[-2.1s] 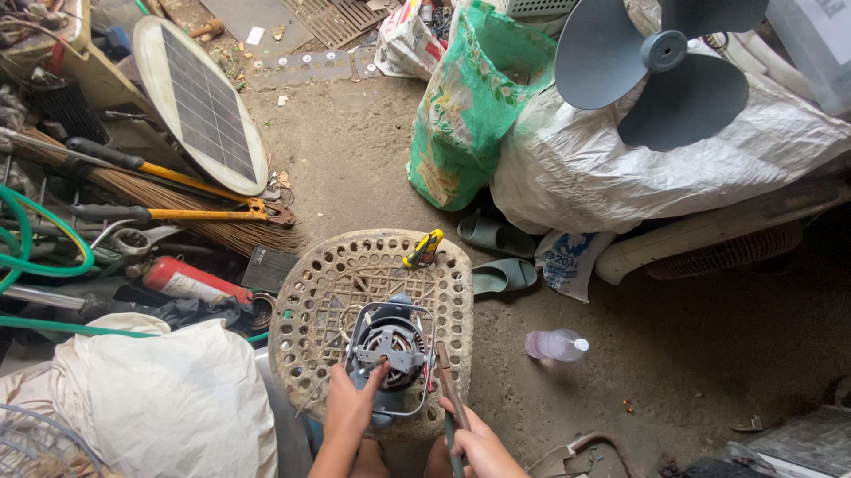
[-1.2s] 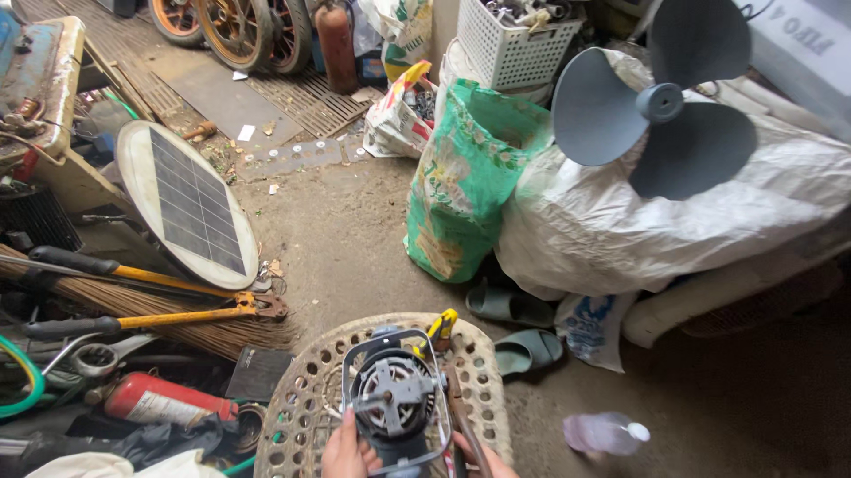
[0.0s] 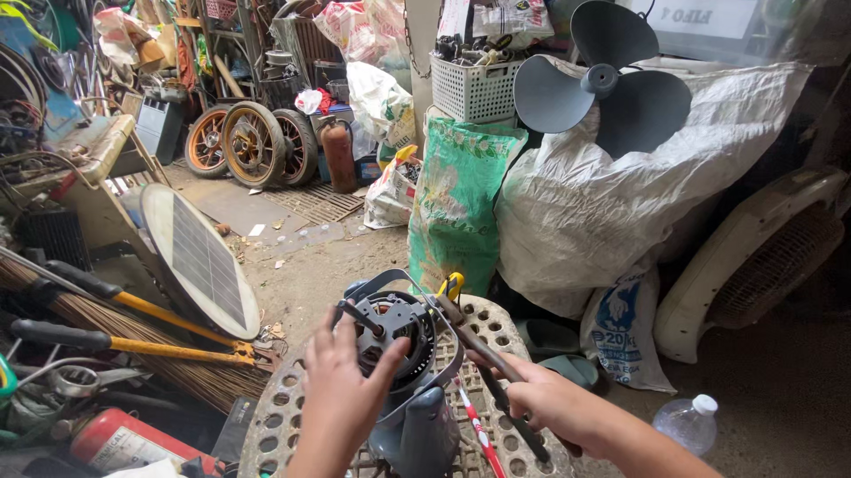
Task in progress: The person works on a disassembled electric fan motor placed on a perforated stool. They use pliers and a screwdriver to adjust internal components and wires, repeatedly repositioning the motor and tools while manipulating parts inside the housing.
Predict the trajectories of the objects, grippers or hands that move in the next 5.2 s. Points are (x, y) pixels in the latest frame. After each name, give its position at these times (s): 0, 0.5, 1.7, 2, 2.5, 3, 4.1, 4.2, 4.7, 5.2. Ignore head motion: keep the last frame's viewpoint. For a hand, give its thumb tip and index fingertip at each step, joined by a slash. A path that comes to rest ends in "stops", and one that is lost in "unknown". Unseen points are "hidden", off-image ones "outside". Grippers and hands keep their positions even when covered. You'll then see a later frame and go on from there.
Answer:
long rusty pliers: (487, 358) (491, 354) (485, 362) (480, 358) (491, 369) (480, 341) (474, 362) stops
left hand: (400, 348)/(342, 317) (418, 367)/(348, 303) (519, 424)/(468, 353) (477, 397)/(463, 357) (468, 378)/(467, 363) (493, 344)/(472, 329) (490, 406)/(472, 367) (421, 389)/(415, 365) (363, 331)/(330, 320) (360, 329)/(330, 318)
right hand: (507, 398)/(476, 361) (513, 391)/(479, 350) (502, 405)/(455, 364) (493, 392)/(463, 363) (507, 439)/(485, 366) (493, 336)/(471, 353) (473, 379)/(461, 364) (476, 385)/(461, 363) (472, 387)/(464, 360) (479, 386)/(459, 346)

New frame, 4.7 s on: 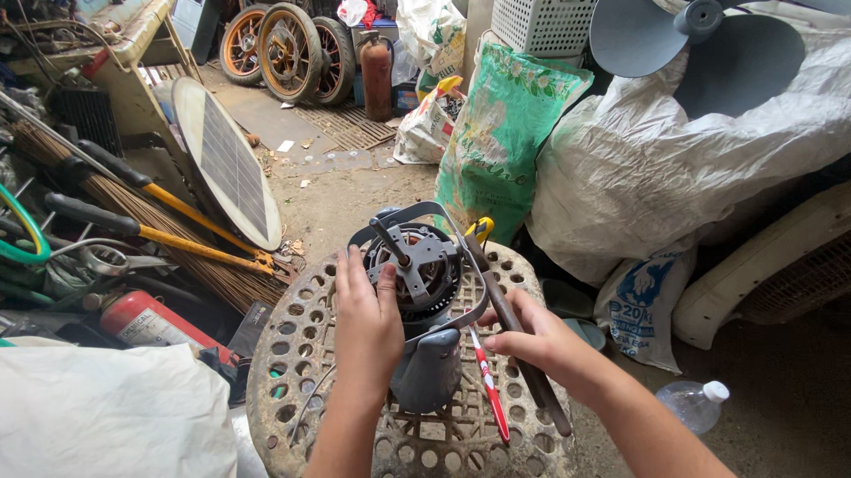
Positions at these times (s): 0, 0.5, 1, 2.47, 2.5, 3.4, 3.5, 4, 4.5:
gray fan motor assembly: (416, 295) (414, 293) (405, 298) (422, 292) (423, 292) (506, 313) stops
long rusty pliers: (508, 323) (506, 320) (487, 296) (503, 259) (507, 265) (562, 271) (558, 261) (541, 257) (542, 257)
left hand: (387, 268)/(351, 252) (384, 265)/(351, 250) (368, 266)/(358, 242) (359, 273)/(353, 250) (357, 272)/(351, 248) (569, 285)/(591, 291) (561, 275)/(583, 279) (551, 265)/(571, 268) (549, 265)/(575, 277)
right hand: (496, 344)/(489, 316) (502, 345)/(484, 301) (488, 333)/(475, 269) (521, 273)/(503, 229) (521, 287)/(505, 236) (565, 272)/(572, 250) (566, 260)/(566, 238) (540, 257)/(551, 237) (541, 257)/(556, 241)

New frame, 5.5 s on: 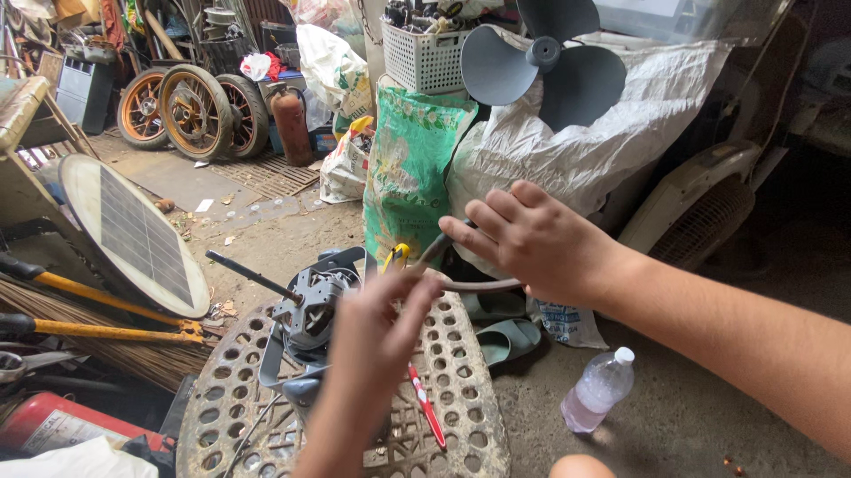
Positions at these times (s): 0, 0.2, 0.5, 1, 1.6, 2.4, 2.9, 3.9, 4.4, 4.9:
long rusty pliers: (445, 266) (440, 271) (443, 268) (461, 250) (452, 259) (491, 257) (481, 259) (466, 245) (466, 251) (456, 236)
left hand: (432, 296)/(429, 284) (445, 268)/(447, 219) (464, 287)/(469, 281) (476, 270)/(464, 288) (465, 292)/(464, 289) (497, 252)/(477, 258) (497, 250)/(470, 260) (455, 260)/(454, 205) (463, 271)/(474, 221) (478, 272)/(447, 205)
right hand: (507, 245)/(446, 218) (497, 242)/(443, 215) (486, 243)/(441, 221) (485, 263)/(588, 149) (495, 213)/(500, 233) (541, 225)/(553, 212) (526, 224)/(532, 221) (537, 219)/(506, 205) (510, 204)/(517, 209) (507, 230)/(482, 177)

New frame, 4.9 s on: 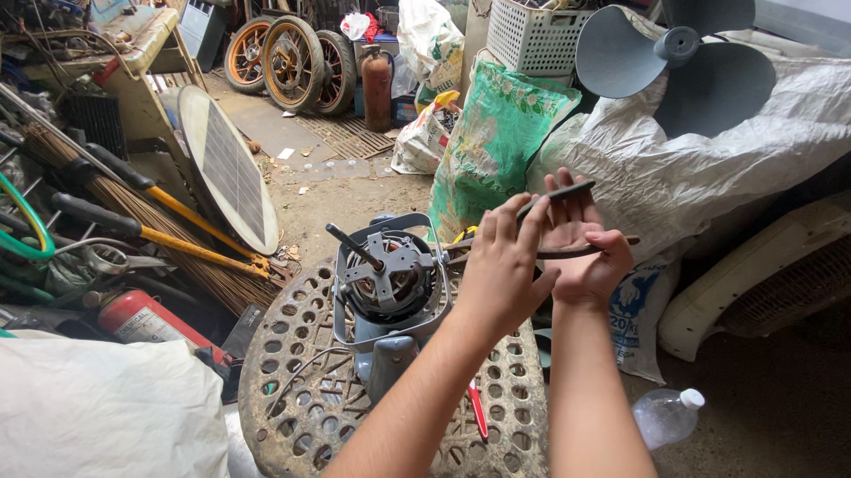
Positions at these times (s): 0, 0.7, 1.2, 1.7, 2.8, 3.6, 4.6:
gray fan motor assembly: (388, 299) (388, 299) (388, 299) (383, 302) (379, 297) (387, 312) (370, 316)
long rusty pliers: (537, 231) (531, 229) (530, 234) (513, 226) (534, 245) (527, 296) (523, 279)
left hand: (554, 274)/(537, 196) (501, 248)/(511, 202) (508, 246)/(515, 202) (462, 295)/(458, 245) (458, 307)/(416, 222) (405, 342)/(372, 348) (482, 301)/(479, 278)
right hand: (597, 236)/(577, 174) (606, 216)/(580, 177) (589, 176)/(587, 202) (572, 158)/(594, 191) (614, 239)/(624, 197) (610, 340)/(605, 289) (587, 343)/(619, 200)

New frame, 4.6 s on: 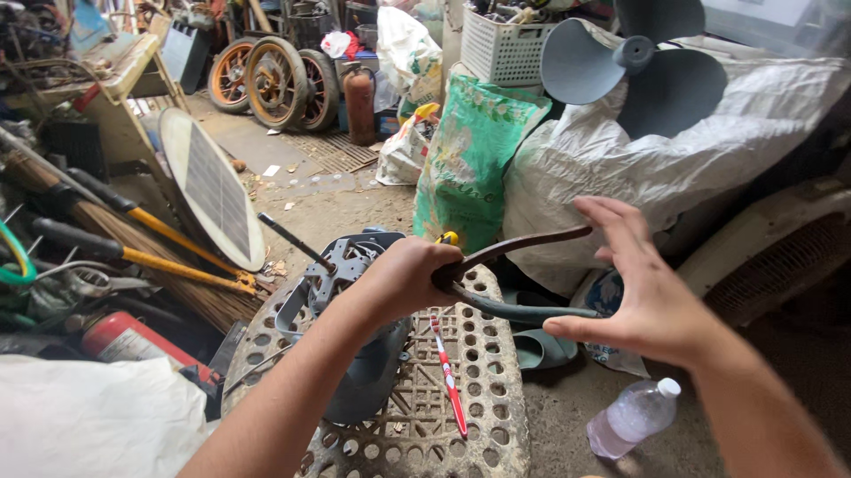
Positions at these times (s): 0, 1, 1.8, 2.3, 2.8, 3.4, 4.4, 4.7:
gray fan motor assembly: (348, 319) (344, 309) (346, 308) (358, 320) (356, 320) (355, 316) (342, 299) (350, 312)
long rusty pliers: (489, 275) (478, 271) (492, 291) (485, 289) (482, 287) (470, 272) (499, 285) (482, 295)
left hand: (456, 299)/(451, 277) (453, 310)/(452, 242) (452, 307)/(445, 289) (380, 280)/(397, 246) (382, 294)/(401, 262) (376, 289)/(390, 235) (468, 299)/(471, 267) (431, 323)/(405, 219)
right hand: (546, 330)/(568, 196) (544, 268)/(498, 227) (532, 273)/(488, 303) (556, 296)/(496, 317) (553, 295)/(493, 314) (529, 277)/(461, 258) (554, 290)/(508, 301) (575, 358)/(512, 275)

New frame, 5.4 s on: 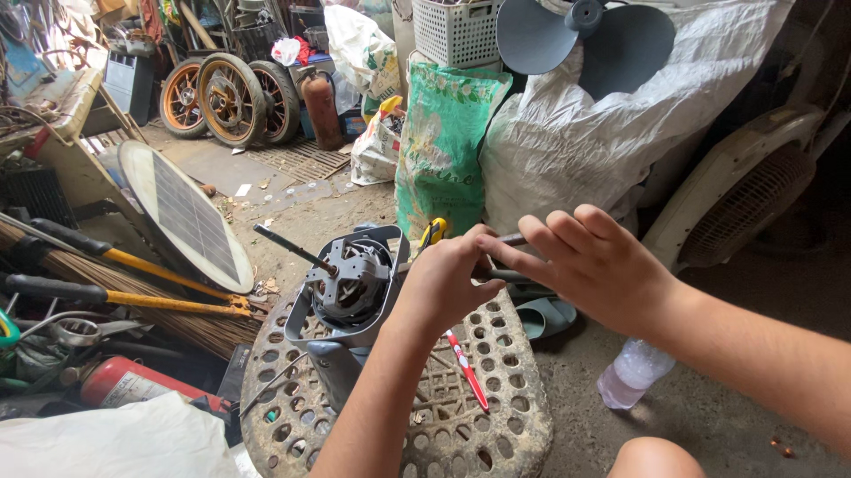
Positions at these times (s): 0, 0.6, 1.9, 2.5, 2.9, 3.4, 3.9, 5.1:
gray fan motor assembly: (348, 305) (348, 305) (348, 305) (352, 326) (348, 320) (343, 304) (365, 327) (359, 325)
long rusty pliers: (495, 258) (509, 273) (517, 283) (482, 257) (490, 251) (514, 281) (483, 257) (489, 294)
left hand: (505, 288)/(492, 245) (488, 297)/(491, 247) (518, 300)/(507, 267) (403, 292)/(412, 251) (485, 293)/(477, 239) (494, 295)/(487, 275) (408, 307)/(402, 233) (441, 296)/(439, 276)
right hand: (542, 259)/(486, 233) (557, 312)/(521, 263) (566, 322)/(529, 262) (559, 251)/(513, 221) (549, 238)/(507, 218) (547, 309)/(510, 220) (560, 265)/(508, 199) (554, 332)/(518, 319)

